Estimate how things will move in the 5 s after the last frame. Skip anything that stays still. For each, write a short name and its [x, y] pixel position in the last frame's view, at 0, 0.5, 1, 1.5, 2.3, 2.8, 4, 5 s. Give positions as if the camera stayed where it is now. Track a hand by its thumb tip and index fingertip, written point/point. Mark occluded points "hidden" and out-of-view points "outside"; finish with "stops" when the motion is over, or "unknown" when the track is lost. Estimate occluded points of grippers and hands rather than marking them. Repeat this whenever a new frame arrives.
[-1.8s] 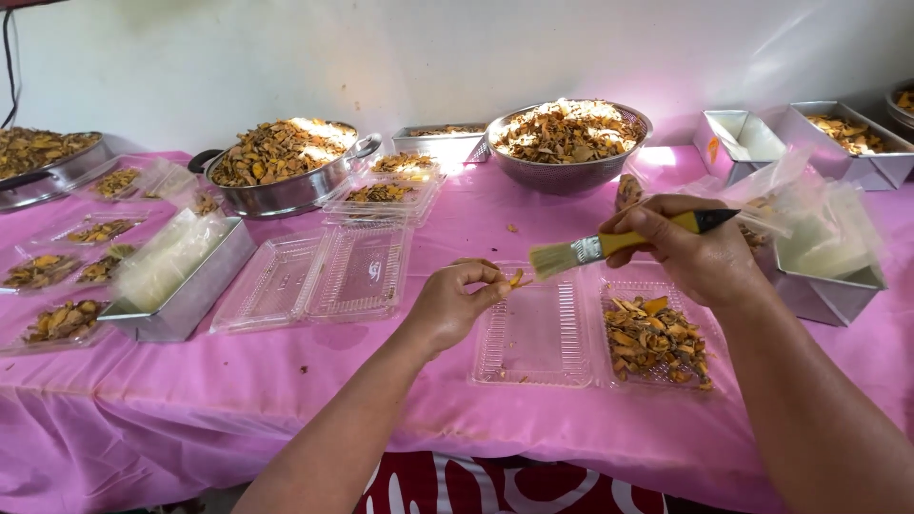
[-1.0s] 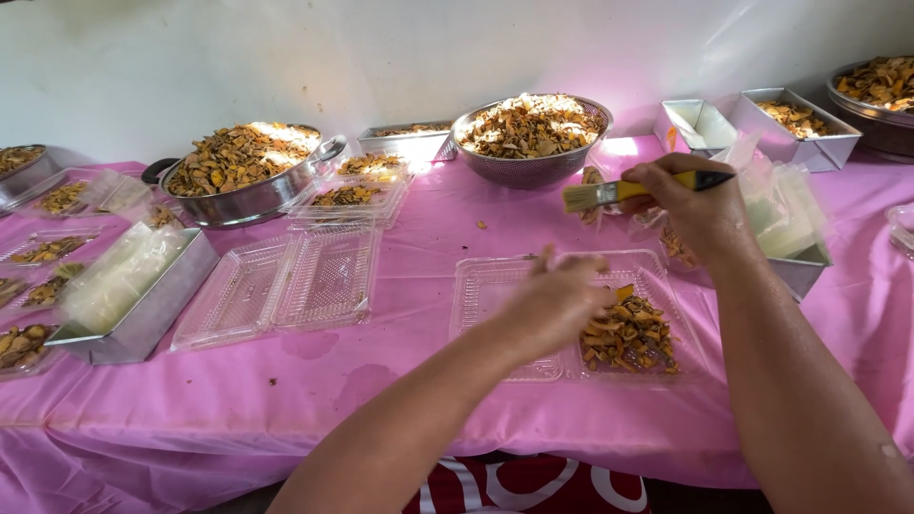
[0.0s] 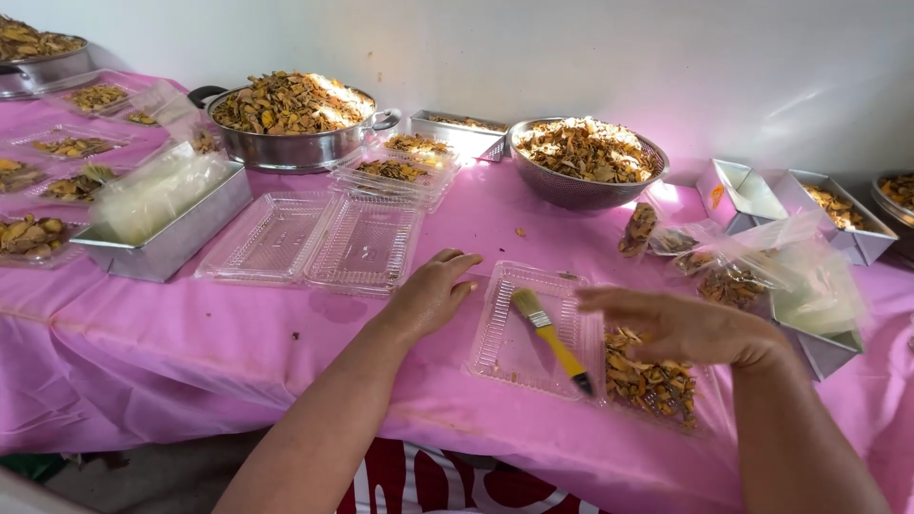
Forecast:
small clear zip bag: hidden hidden hidden [872, 208] [569, 217] [601, 285] [629, 202] [599, 193]
left hand: [471, 283]/[481, 256] [500, 256]/[518, 228] [497, 259]/[507, 237] [507, 243]/[503, 194] [583, 242]/[598, 248] [584, 278]/[614, 267] [636, 263]/[683, 131] [614, 235]/[608, 129]
right hand: [624, 341]/[583, 296] [792, 286]/[812, 291] [802, 272]/[816, 273] [879, 233]/[885, 213] [638, 253]/[636, 224] [662, 243]/[668, 235] [684, 193]/[676, 190] [613, 199]/[604, 195]

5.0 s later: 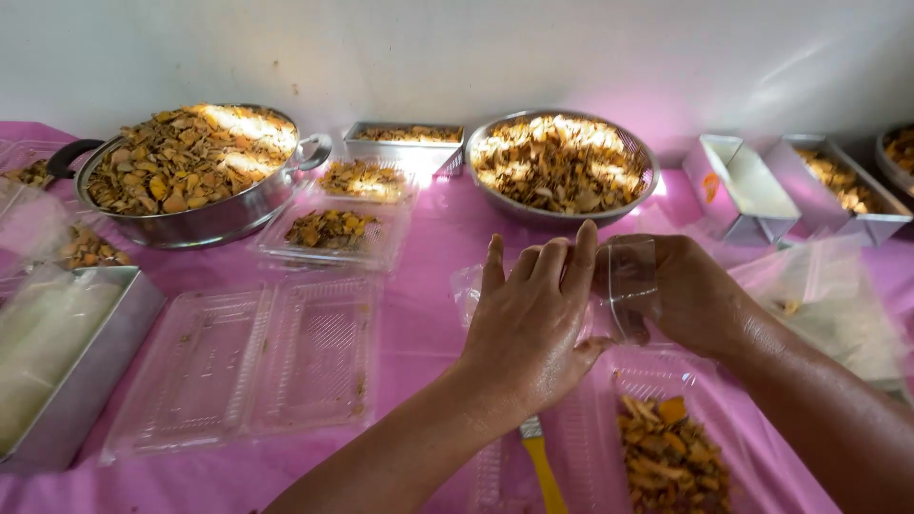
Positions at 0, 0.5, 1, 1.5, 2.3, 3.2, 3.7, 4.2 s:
small clear zip bag: [586, 293] [609, 375] [589, 384] [551, 328] [569, 343] [569, 339] [547, 336] [552, 344]
handful of dried turmeric slices: hidden hidden [630, 437] [610, 345] [616, 343] [588, 351] hidden hidden
left hand: [611, 350]/[590, 226] [616, 420]/[625, 303] [587, 451]/[597, 324] [545, 377]/[553, 273] [563, 376]/[567, 301] [609, 393]/[596, 290] [577, 375]/[593, 251] [554, 389]/[555, 303]
right hand: [602, 290]/[591, 285] [665, 357]/[647, 321] [622, 448]/[599, 402] [617, 364]/[599, 329] [623, 353]/[606, 311] [652, 313]/[625, 302] [600, 419]/[573, 354] [621, 349]/[612, 326]

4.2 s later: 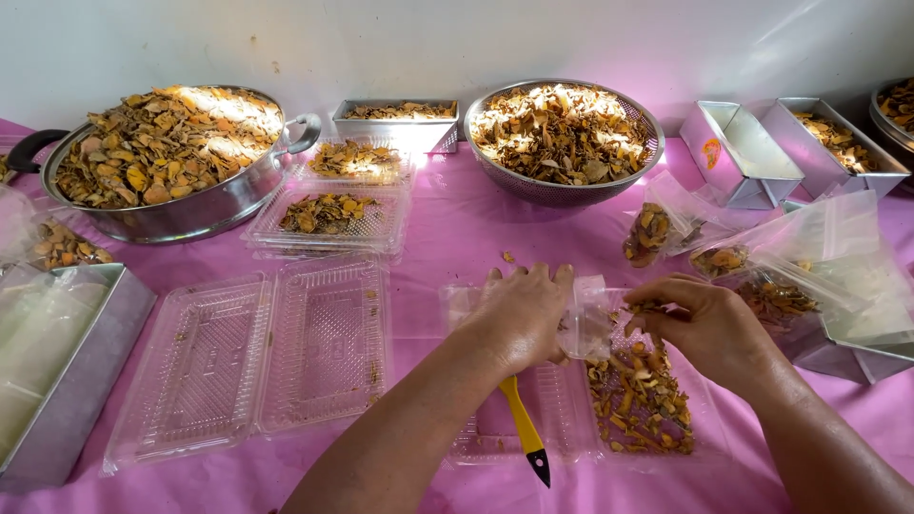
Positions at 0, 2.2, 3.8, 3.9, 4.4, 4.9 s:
small clear zip bag: [564, 320] [564, 324] [579, 329] [583, 330] [586, 322] [584, 334]
left hand: [570, 365]/[565, 278] [577, 373]/[573, 296] [591, 379]/[588, 297] [608, 389]/[606, 286] [632, 352]/[646, 315] [622, 360]/[653, 298]

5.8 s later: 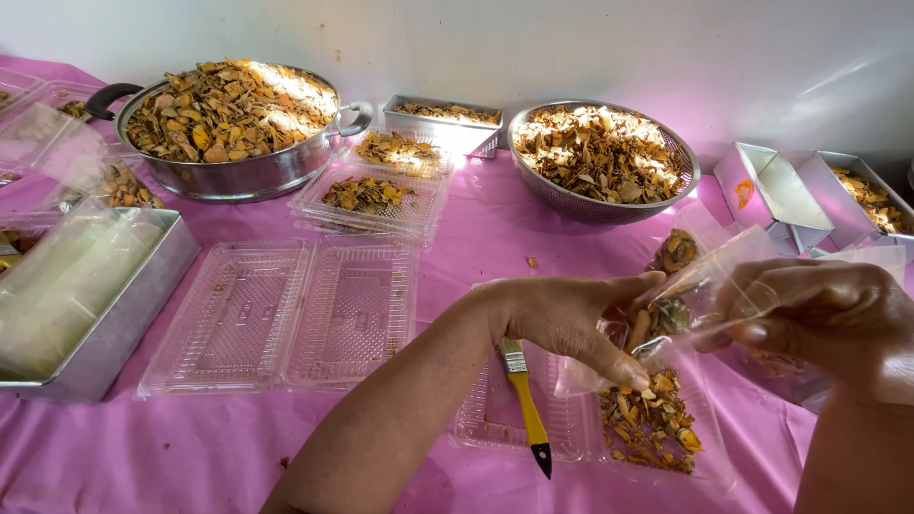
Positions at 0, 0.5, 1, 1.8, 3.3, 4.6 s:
small clear zip bag: [660, 317] [629, 318] [597, 314] [588, 314] [601, 313] [586, 310]
left hand: [638, 387]/[676, 286] [654, 364]/[659, 262] [586, 342]/[606, 258] [563, 349]/[596, 264] [585, 345]/[608, 256] [564, 331]/[600, 253]
right hand: [737, 335]/[719, 323] [676, 342]/[707, 346] [633, 333]/[615, 324] [648, 333]/[641, 290] [668, 291]/[661, 275] [676, 329]/[665, 312]

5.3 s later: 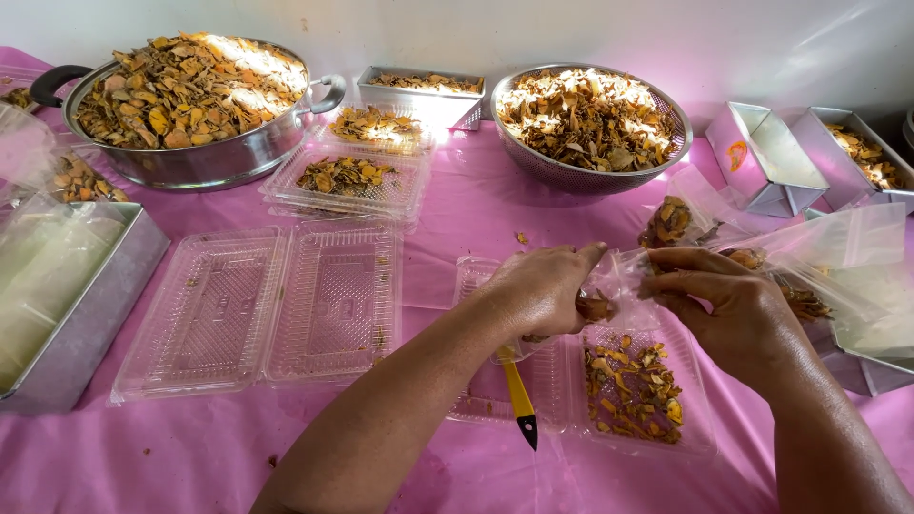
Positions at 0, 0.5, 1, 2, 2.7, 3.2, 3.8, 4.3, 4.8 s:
small clear zip bag: [583, 297] [596, 300] [627, 288] [663, 289] [664, 280] [651, 283] [622, 244] [620, 242] [603, 255]
left hand: [603, 319]/[606, 242] [605, 321]/[620, 255] [640, 332]/[658, 238] [619, 291]/[641, 270] [630, 318]/[616, 214] [668, 350]/[659, 197] [621, 288]/[616, 153] [620, 281]/[618, 153] [607, 288]/[608, 172]
right hand: [655, 295]/[642, 282] [662, 292]/[660, 262] [737, 263]/[731, 251] [772, 271]/[777, 256] [744, 264]/[714, 264] [672, 314]/[668, 292] [619, 312]/[608, 287] [591, 331]/[588, 281] [610, 388]/[582, 335]

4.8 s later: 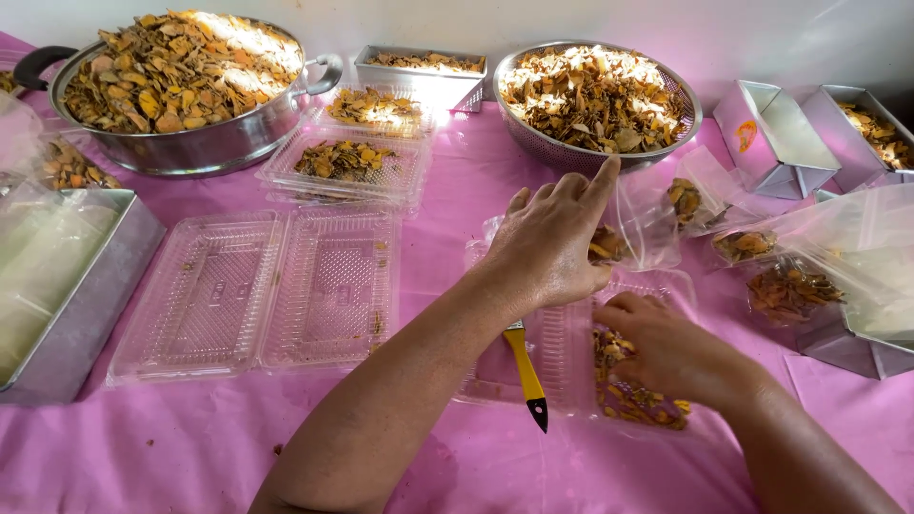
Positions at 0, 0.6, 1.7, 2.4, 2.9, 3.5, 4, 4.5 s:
small clear zip bag: [607, 240] [594, 261] [606, 193] [585, 259] [600, 278] [614, 255] [605, 208] [595, 216]
left hand: [611, 274]/[612, 153] [582, 297]/[597, 187] [622, 236]/[632, 130] [586, 289]/[603, 187] [600, 304]/[617, 213] [634, 278]/[647, 195] [630, 241]/[622, 127] [605, 259]/[597, 146]
right hand: [613, 374]/[584, 321] [666, 293]/[660, 271] [669, 390]/[622, 336] [629, 344]/[630, 341] [677, 262]/[688, 239] [738, 244]/[748, 219] [594, 381]/[572, 350] [612, 371]/[587, 345]

